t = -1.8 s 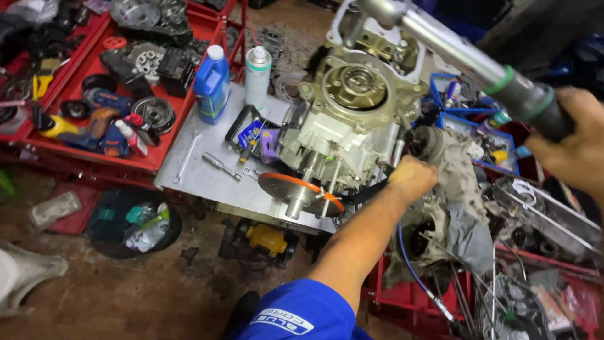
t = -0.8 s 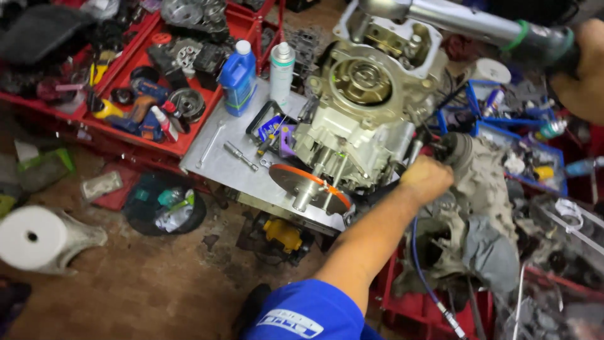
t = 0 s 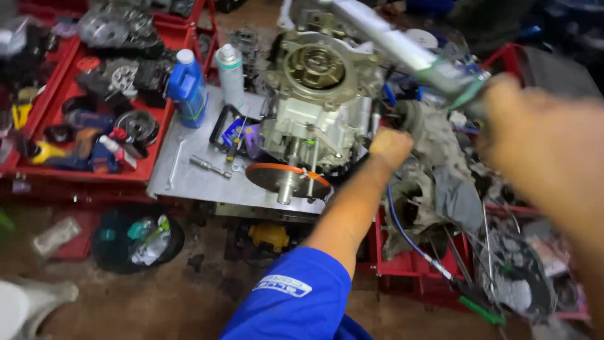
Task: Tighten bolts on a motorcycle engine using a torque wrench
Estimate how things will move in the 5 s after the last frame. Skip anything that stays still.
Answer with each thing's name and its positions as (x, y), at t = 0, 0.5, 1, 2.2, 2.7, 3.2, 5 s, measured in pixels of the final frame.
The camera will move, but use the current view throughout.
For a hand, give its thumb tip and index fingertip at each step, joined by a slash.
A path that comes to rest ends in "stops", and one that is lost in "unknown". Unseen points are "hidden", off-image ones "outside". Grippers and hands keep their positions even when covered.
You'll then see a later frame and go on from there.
chrome torque wrench with grey-green grip: (415, 59) outside (415, 10) outside outside (412, 68) (444, 37)
right hand: (490, 128)/(503, 108) outside (491, 65)/(508, 35) outside (476, 22)/outside (459, 160)/(508, 129) (476, 105)/(483, 72)

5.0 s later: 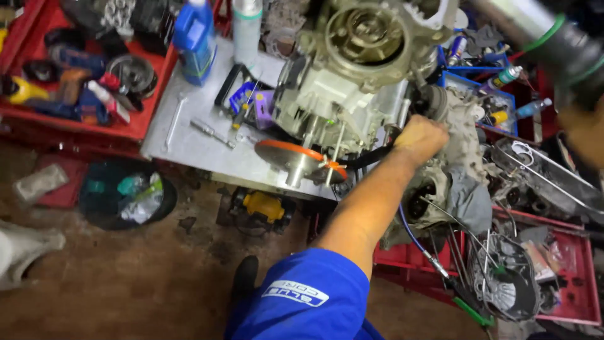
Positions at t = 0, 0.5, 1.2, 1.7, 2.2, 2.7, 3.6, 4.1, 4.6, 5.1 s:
chrome torque wrench with grey-green grip: (524, 21) (489, 40) (559, 52) outside (538, 266) (453, 337) outside outside outside outside
left hand: (435, 135)/(437, 136) (437, 141)/(434, 149) (409, 135)/(405, 143) (462, 155)/(441, 147) (582, 243)/(598, 225) outside outside outside outside outside
right hand: (541, 109)/(559, 71) (572, 156)/(599, 145) (577, 151)/outside (597, 173)/outside (501, 306)/(540, 290) outside outside outside outside outside

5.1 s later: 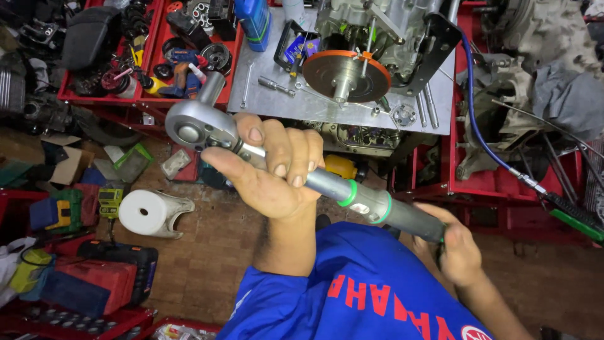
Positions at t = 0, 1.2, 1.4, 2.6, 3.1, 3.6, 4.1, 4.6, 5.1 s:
chrome torque wrench with grey-green grip: (321, 182) (309, 173) (313, 175) (354, 175) (435, 158) (504, 149) outside outside outside
left hand: (208, 154)/(257, 146) (199, 141)/(246, 130) (205, 140)/(253, 130) (270, 129)/(333, 126) (384, 110)/(457, 97) (486, 112)/(532, 99) outside outside outside
right hand: (450, 233)/(417, 210) (417, 240)/(430, 210) (432, 244)/(424, 212) (445, 213)/(423, 221) (514, 195)/(480, 203) (573, 171)/(515, 158) (580, 11)/outside outside outside

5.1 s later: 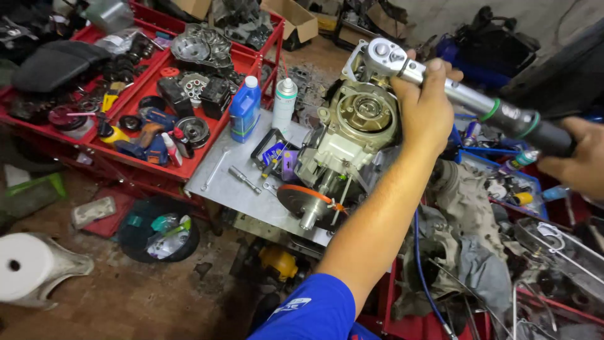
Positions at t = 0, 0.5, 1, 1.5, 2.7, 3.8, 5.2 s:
chrome torque wrench with grey-green grip: (472, 100) (470, 90) (448, 51) (441, 50) (440, 37) (466, 80) (522, 71)
left hand: (434, 64)/(416, 55) (446, 57)/(418, 48) (466, 189)/(460, 181) (423, 207)/(420, 210) (429, 201)/(425, 203) (432, 207)/(432, 211) (431, 207)/(430, 212)
right hand: (541, 161)/(560, 151) (541, 147)/(545, 134) (501, 82)/(516, 66) (500, 76)/(515, 55) (498, 53)/(500, 37) (532, 129)/(554, 110) (558, 148)/(593, 138)

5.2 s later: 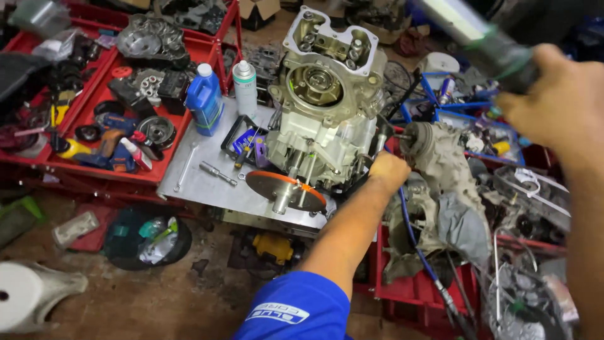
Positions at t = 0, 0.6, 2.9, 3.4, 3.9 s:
chrome torque wrench with grey-green grip: (458, 21) (461, 25) hidden hidden (464, 1)
right hand: (499, 97)/(531, 82) (517, 66)/(541, 53) unknown

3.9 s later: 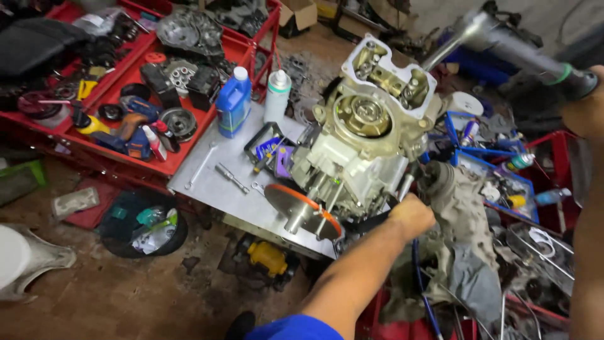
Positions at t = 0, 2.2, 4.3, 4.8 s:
chrome torque wrench with grey-green grip: (530, 57) (484, 65) hidden (498, 81)
left hand: (423, 220)/(422, 223) (421, 224)/(420, 229) (416, 208)/(416, 213) (416, 212)/(417, 214)
right hand: (560, 92)/(579, 76) (550, 112)/(548, 90) unknown

